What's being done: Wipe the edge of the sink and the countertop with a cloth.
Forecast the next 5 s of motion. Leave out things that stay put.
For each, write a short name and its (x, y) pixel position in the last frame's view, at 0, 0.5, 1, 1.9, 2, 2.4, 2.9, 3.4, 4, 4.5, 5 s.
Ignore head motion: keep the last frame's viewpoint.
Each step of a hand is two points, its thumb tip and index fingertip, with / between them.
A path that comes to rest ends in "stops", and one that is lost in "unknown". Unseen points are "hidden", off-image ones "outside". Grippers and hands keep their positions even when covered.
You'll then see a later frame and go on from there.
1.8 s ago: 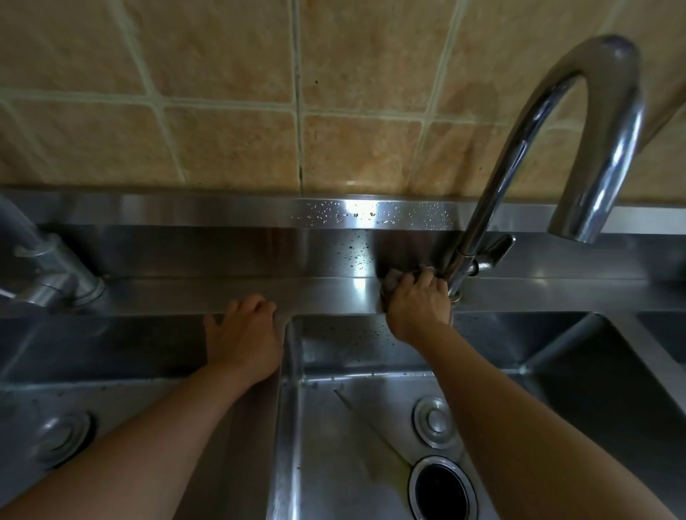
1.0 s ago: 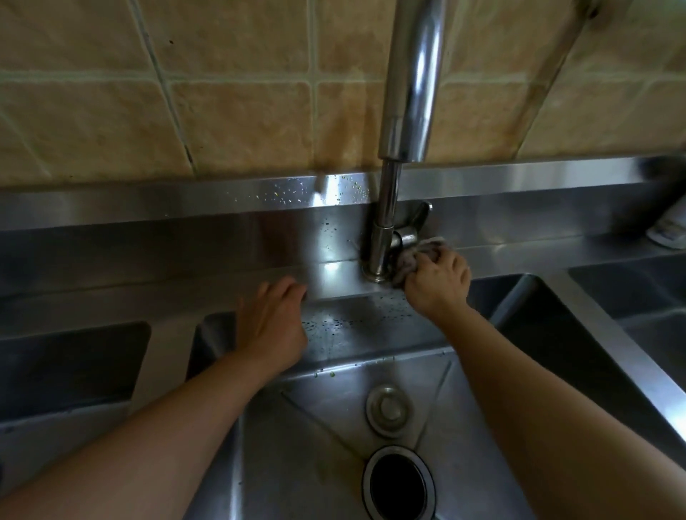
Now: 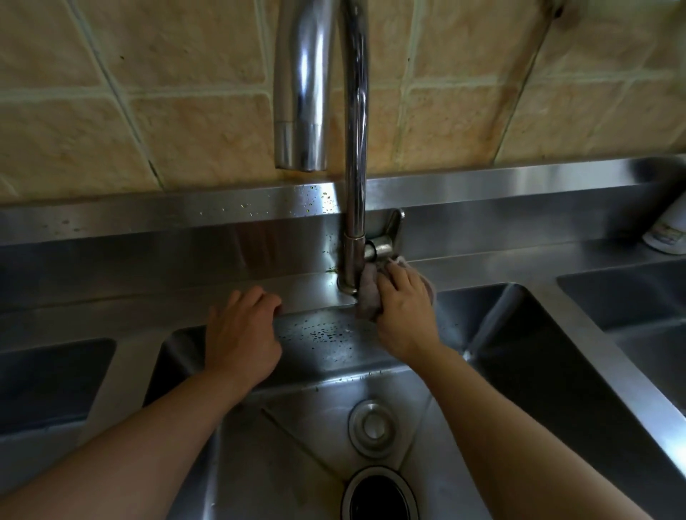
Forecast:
gray-brown cleaning cloth: (384, 284) (327, 298) (312, 255) (188, 212) (229, 211) (292, 202) (105, 210) outside outside outside (35, 289)
left hand: (267, 328)/(279, 296) (208, 344)/(223, 290) (143, 335)/(170, 300) (89, 340)/(105, 298) (79, 343)/(95, 299) (83, 341)/(103, 300) outside outside outside outside outside
right hand: (375, 302)/(374, 267) (340, 300)/(341, 289) (277, 254)/(322, 235) (149, 236)/(167, 185) (210, 219)/(234, 177) (267, 202)/(309, 177) (97, 256)/(90, 201) outside outside outside (32, 327)/outside

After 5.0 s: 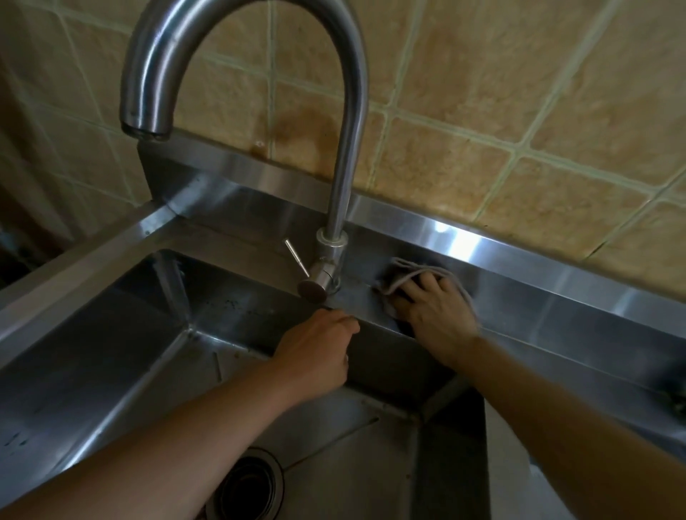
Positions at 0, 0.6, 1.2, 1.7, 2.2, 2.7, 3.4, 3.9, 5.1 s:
gray-brown cleaning cloth: (418, 286) (528, 337) (503, 288) (465, 307) (600, 370) (574, 366) (568, 359) (593, 372) (368, 298)
left hand: (353, 345)/(368, 310) (389, 348)/(408, 318) (391, 344)/(406, 326) (388, 340)/(399, 323) (470, 362)/(478, 349) (507, 371)/(507, 367) (472, 368)/(479, 352) (451, 366)/(462, 337) (331, 343)/(342, 309)
right hand: (403, 315)/(381, 281) (526, 359)/(501, 322) (491, 320)/(493, 288) (461, 322)/(457, 297) (602, 389)/(591, 363) (571, 384)/(565, 353) (561, 363)/(552, 351) (577, 378)/(580, 369) (361, 317)/(358, 289)

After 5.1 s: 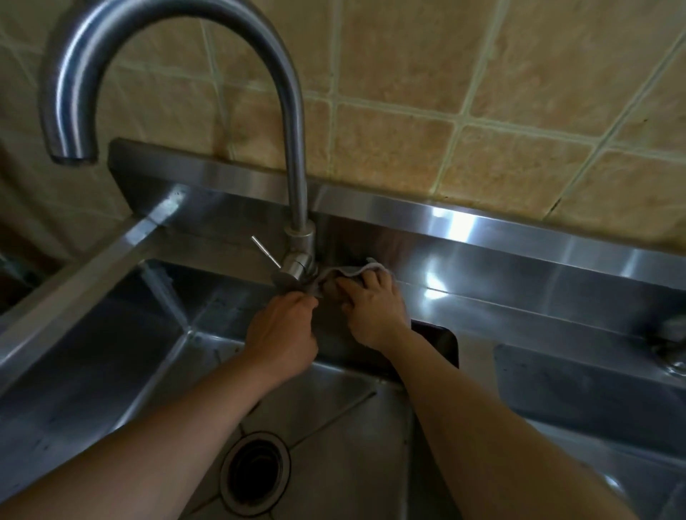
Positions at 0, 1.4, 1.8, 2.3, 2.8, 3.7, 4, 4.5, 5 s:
gray-brown cleaning cloth: (345, 281) (449, 453) (493, 457) (450, 492) outside outside outside outside outside
left hand: (308, 327)/(318, 294) (490, 427)/(478, 386) (480, 423)/(478, 382) (480, 424)/(478, 383) (474, 519)/(479, 465) outside/(484, 495) outside/(481, 496) outside outside
right hand: (339, 300)/(336, 274) (455, 445)/(448, 420) (490, 441)/(485, 403) (458, 484)/(448, 452) outside/(522, 492) outside outside outside outside

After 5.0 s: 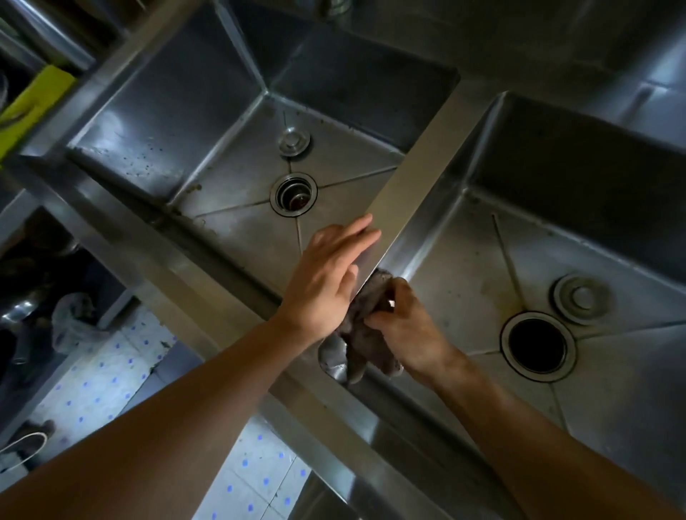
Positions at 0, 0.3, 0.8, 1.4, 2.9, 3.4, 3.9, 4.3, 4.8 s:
gray-brown cleaning cloth: (368, 327) (374, 332) (350, 352) (359, 367) (384, 397) (433, 431) (487, 469) (440, 444) (481, 471)
left hand: (345, 262)/(369, 233) (333, 284)/(356, 246) (324, 287)/(343, 250) (319, 294)/(338, 254) (345, 296)/(366, 262) (344, 298)/(365, 259) (353, 303)/(367, 262) (400, 358)/(416, 338) (454, 392)/(468, 369)
right hand: (368, 316)/(372, 290) (378, 320)/(385, 299) (338, 359)/(334, 337) (363, 364)/(352, 353) (366, 366)/(359, 357) unknown

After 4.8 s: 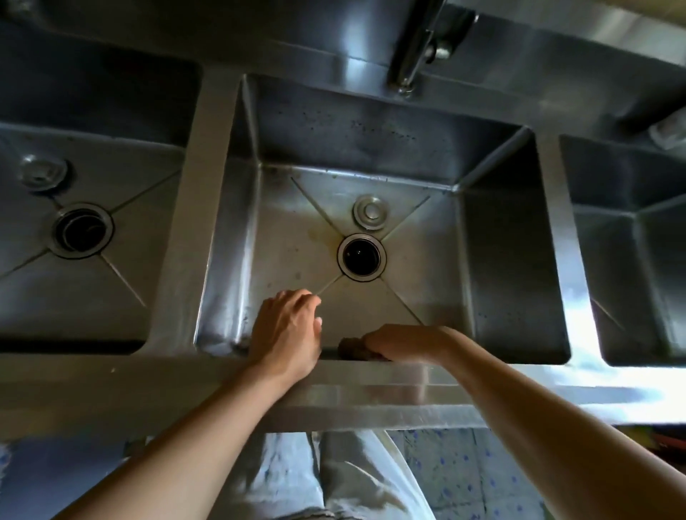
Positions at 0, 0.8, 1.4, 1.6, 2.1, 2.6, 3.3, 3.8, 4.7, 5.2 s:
gray-brown cleaning cloth: (359, 350) (394, 360) (403, 353) (388, 351) (452, 349) (523, 358) (475, 354) (531, 320) (515, 313) (495, 331)
left hand: (318, 310)/(320, 291) (348, 315)/(344, 291) (362, 312)/(356, 293) (359, 307)/(358, 298) (385, 310)/(377, 297) (417, 320)/(416, 309) (399, 298)/(410, 294) (438, 284)/(443, 278) (515, 301)/(522, 301) (503, 329)/(493, 310)
right hand: (357, 347)/(368, 362) (358, 345)/(357, 358) (392, 354)/(388, 362) (376, 350)/(366, 346) (451, 349)/(453, 354) (505, 349)/(509, 361) (490, 349)/(481, 360) (544, 319)/(536, 303) (585, 280)/(588, 256) (572, 277)/(576, 249)

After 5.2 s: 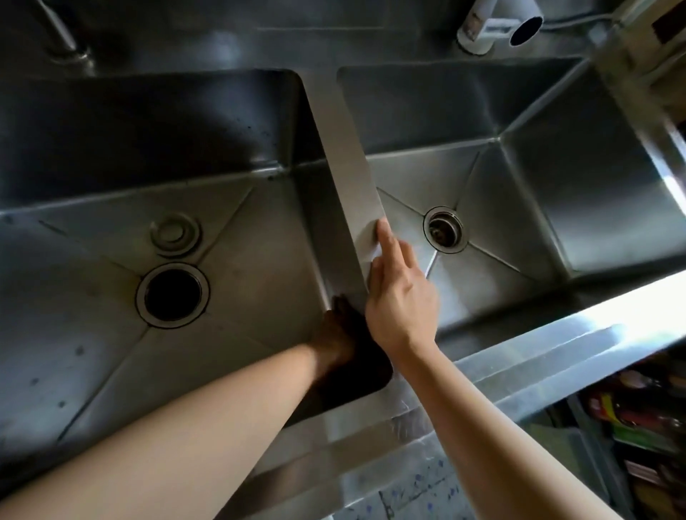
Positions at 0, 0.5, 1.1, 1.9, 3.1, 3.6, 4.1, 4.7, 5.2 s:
gray-brown cleaning cloth: (352, 335) (350, 321) (327, 295) (316, 234) (304, 217) (290, 122) (296, 193) (263, 215) (190, 214)
left hand: (355, 332)/(348, 307) (348, 305)/(348, 301) (328, 265)/(327, 268) (320, 219)/(315, 212) (306, 203)/(301, 189) (290, 121)/(277, 100) (296, 178)/(296, 182) (256, 216)/(261, 204) (162, 194)/(178, 192)
right hand: (377, 259)/(378, 217) (383, 260)/(381, 219) (359, 215)/(360, 178) (353, 215)/(355, 177) (323, 134)/(328, 95) (321, 125)/(327, 91) (321, 125)/(327, 93) (312, 132)/(307, 103) (202, 207)/(190, 188)

